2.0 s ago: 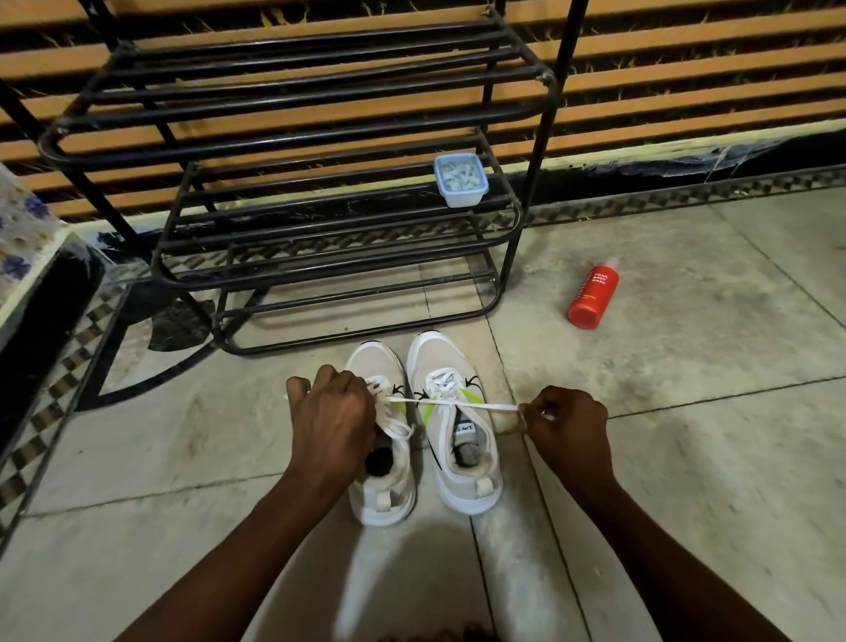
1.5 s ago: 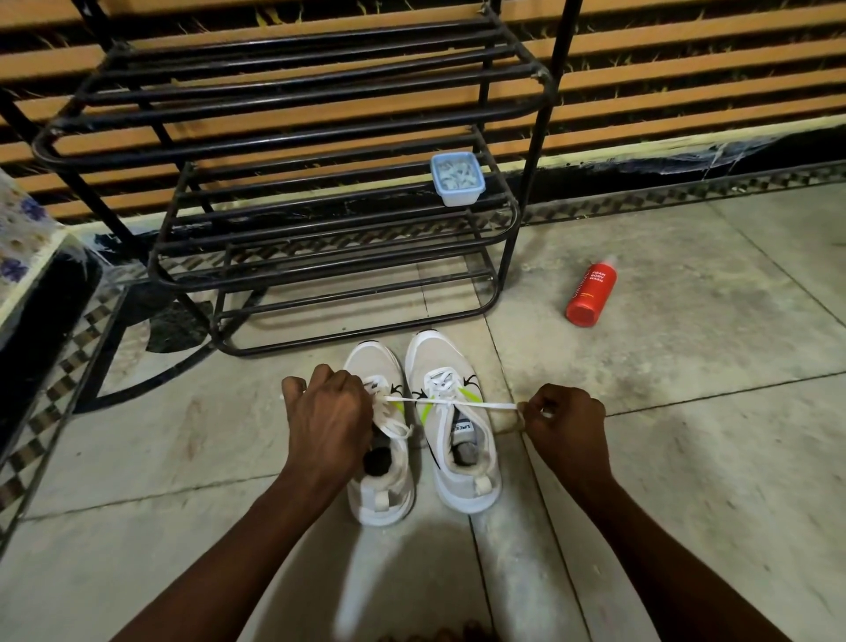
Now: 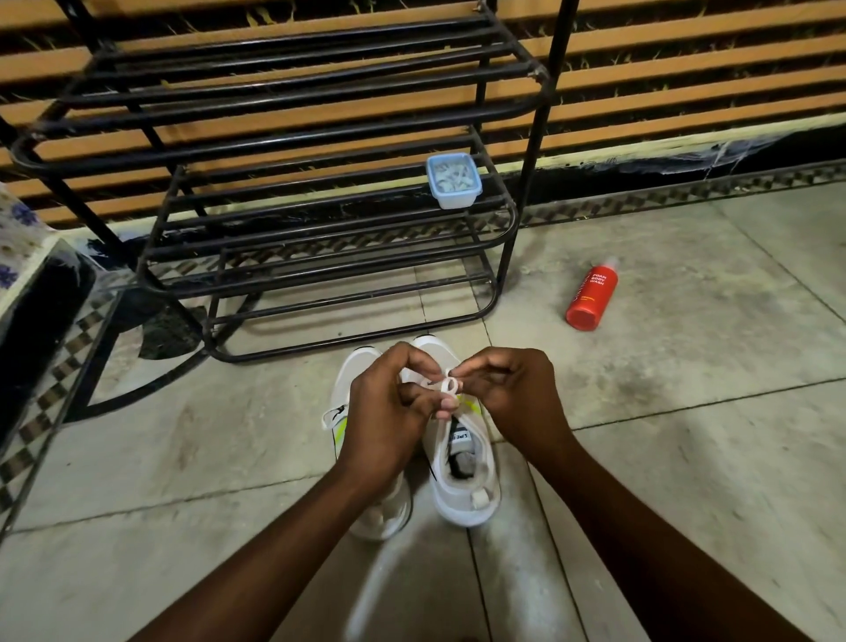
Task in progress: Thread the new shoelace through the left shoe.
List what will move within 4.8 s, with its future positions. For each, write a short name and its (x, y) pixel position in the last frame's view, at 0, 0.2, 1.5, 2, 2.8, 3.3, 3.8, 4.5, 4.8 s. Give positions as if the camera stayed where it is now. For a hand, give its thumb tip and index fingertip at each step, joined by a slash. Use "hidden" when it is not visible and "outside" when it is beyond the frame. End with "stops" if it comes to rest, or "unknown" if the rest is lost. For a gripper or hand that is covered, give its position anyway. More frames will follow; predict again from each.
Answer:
white shoelace: (448, 388) (445, 385) (448, 388) (453, 387) (447, 391) (447, 391) (442, 408) stops
left hand: (429, 397)/(435, 377) (432, 389)/(440, 358) (448, 348)/(443, 361) (454, 361)/(453, 380) (416, 378)/(433, 366) (431, 386)/(439, 389) (351, 462)/(365, 438) (328, 437)/(346, 425) (324, 433)/(340, 424)
right hand: (459, 382)/(455, 374) (462, 383)/(445, 382) (474, 365)/(466, 358) (475, 368)/(461, 357) (468, 387)/(461, 377) (469, 384)/(466, 375) (520, 404)/(513, 401) (527, 424)/(525, 421) (530, 427)/(528, 422)

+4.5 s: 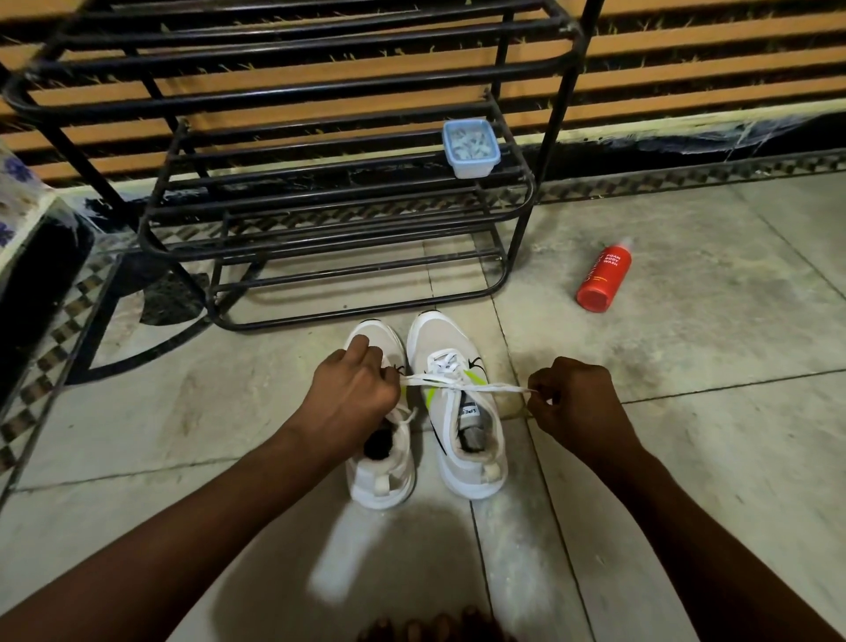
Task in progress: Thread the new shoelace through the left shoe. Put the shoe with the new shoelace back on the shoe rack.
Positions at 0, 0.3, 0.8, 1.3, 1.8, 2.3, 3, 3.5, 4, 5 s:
white sneaker with lime accents: (382, 420) (382, 420) (382, 420) (382, 420) (371, 401) (374, 403) (223, 212) outside outside outside
white sneaker with lime accents: (456, 404) (456, 404) (456, 404) (456, 404) (449, 395) (450, 400) (431, 172) outside outside outside
white shoelace: (449, 381) (450, 382) (451, 381) (452, 380) (447, 382) (452, 354) outside outside outside outside
left hand: (335, 407)/(353, 396) (330, 403)/(348, 394) (332, 401)/(349, 393) (352, 408)/(371, 397) (403, 500)/(384, 473) (379, 460)/(385, 432) (203, 285)/(174, 219) outside outside outside
right hand: (536, 402)/(534, 399) (539, 405)/(537, 400) (541, 408)/(539, 402) (537, 412)/(530, 401) (472, 490)/(471, 453) (454, 464)/(459, 435) (398, 159)/(442, 97) outside outside outside

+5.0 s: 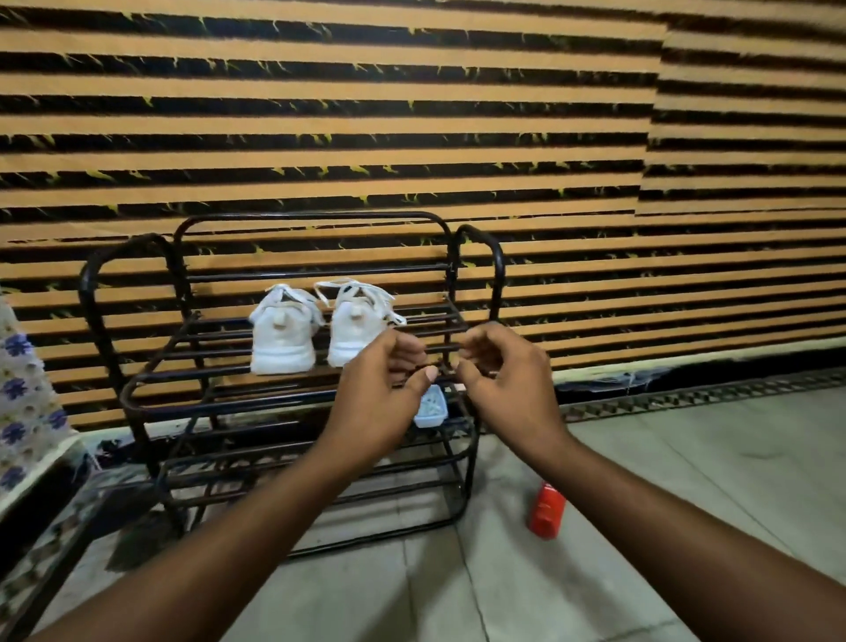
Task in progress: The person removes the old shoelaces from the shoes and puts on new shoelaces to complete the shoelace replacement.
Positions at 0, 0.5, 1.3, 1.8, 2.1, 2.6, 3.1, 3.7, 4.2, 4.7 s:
red foam body wash pump bottle: (549, 508) (549, 508) (557, 481) (617, 226) outside outside hidden hidden hidden hidden
left hand: (435, 368)/(426, 350) (521, 460)/(523, 440) (563, 492)/(559, 498) (641, 240)/(608, 228) outside outside unknown
right hand: (457, 358)/(461, 347) (546, 443)/(544, 432) (560, 465)/(571, 475) (621, 224)/(630, 236) outside outside unknown

